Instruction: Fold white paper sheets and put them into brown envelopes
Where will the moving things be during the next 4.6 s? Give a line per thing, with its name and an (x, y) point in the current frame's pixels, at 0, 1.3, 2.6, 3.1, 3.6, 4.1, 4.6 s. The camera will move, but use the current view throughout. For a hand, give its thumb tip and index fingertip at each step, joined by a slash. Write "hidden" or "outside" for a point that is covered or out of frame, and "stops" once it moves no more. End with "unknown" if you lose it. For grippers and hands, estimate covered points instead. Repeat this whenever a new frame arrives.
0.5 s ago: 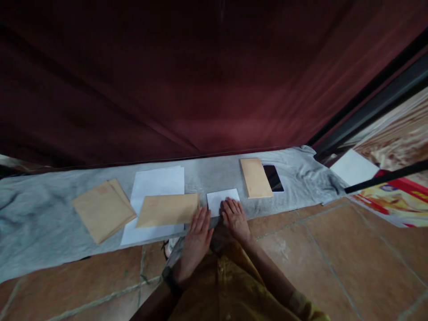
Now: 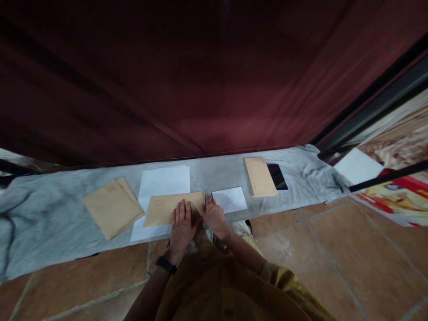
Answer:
brown envelope: (175, 208) (193, 215) (220, 232) (227, 239) (238, 247) (236, 244) (209, 228)
left hand: (198, 217)/(189, 203) (207, 228)/(203, 197) (229, 248)/(243, 230) (223, 253)/(235, 230) (225, 257)/(247, 240) (231, 259)/(253, 242) (208, 235)/(214, 214)
right hand: (204, 206)/(205, 201) (218, 209)/(216, 208) unknown

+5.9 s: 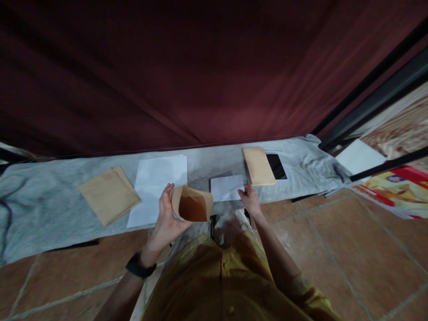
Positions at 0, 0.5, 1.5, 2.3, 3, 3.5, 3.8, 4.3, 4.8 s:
brown envelope: (191, 203) (188, 202) (184, 199) (185, 201) (189, 201) (197, 200) (199, 199) (203, 197) (209, 191)
folded white paper: (227, 187) (228, 190) (235, 191) (232, 198) (226, 198) (224, 194) (226, 194) (228, 193) (234, 191)
right hand: (239, 191)/(240, 187) (245, 202)/(239, 191) (249, 193)/(248, 193) (248, 194)/(242, 195) (240, 195)/(238, 200) (226, 199)/(222, 201) (224, 199)/(220, 201) (229, 199)/(227, 195) (231, 194)/(231, 196)

